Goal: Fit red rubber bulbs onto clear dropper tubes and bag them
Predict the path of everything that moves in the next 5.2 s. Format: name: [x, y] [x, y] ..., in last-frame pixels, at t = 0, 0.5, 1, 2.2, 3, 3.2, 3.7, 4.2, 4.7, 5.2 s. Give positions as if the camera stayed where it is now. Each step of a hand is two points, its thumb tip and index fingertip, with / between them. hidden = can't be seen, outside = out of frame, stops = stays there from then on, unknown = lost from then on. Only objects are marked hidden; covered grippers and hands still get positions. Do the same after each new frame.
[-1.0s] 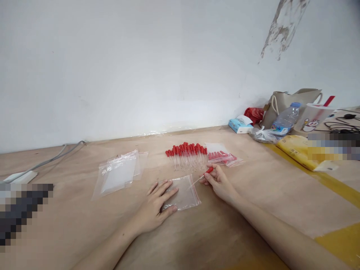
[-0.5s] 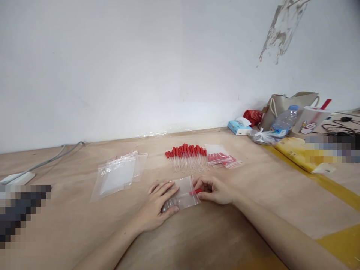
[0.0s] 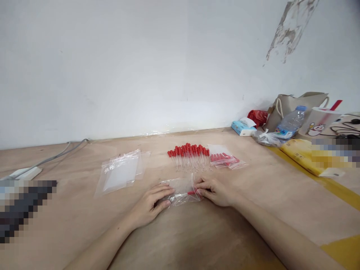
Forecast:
clear dropper with red bulb: hidden hidden hidden [212, 174] [186, 196] stops
clear dropper with red bulb: hidden hidden hidden hidden hidden hidden [193, 152] [207, 149] [208, 176] [186, 190]
right hand: [198, 193]/[194, 197] [200, 194]/[202, 193] [197, 166]/[198, 166] [221, 161]/[220, 163] [201, 189]/[196, 189] [204, 175]/[203, 173] [189, 144]/[189, 145] [204, 140]/[207, 138] [215, 169]/[218, 168] [202, 185]/[197, 186]

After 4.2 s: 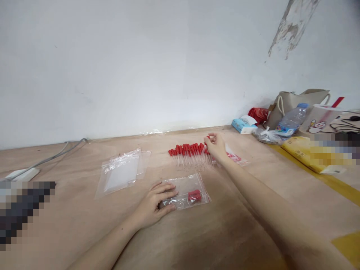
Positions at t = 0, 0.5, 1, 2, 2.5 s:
clear dropper with red bulb: [209, 147] [211, 175] [189, 189] stops
clear dropper with red bulb: hidden hidden hidden [205, 145] [216, 169]
right hand: [206, 138]/[208, 136] [218, 167]/[220, 167] [204, 184]/[200, 185] [207, 142]/[207, 135] [218, 165]/[222, 162]

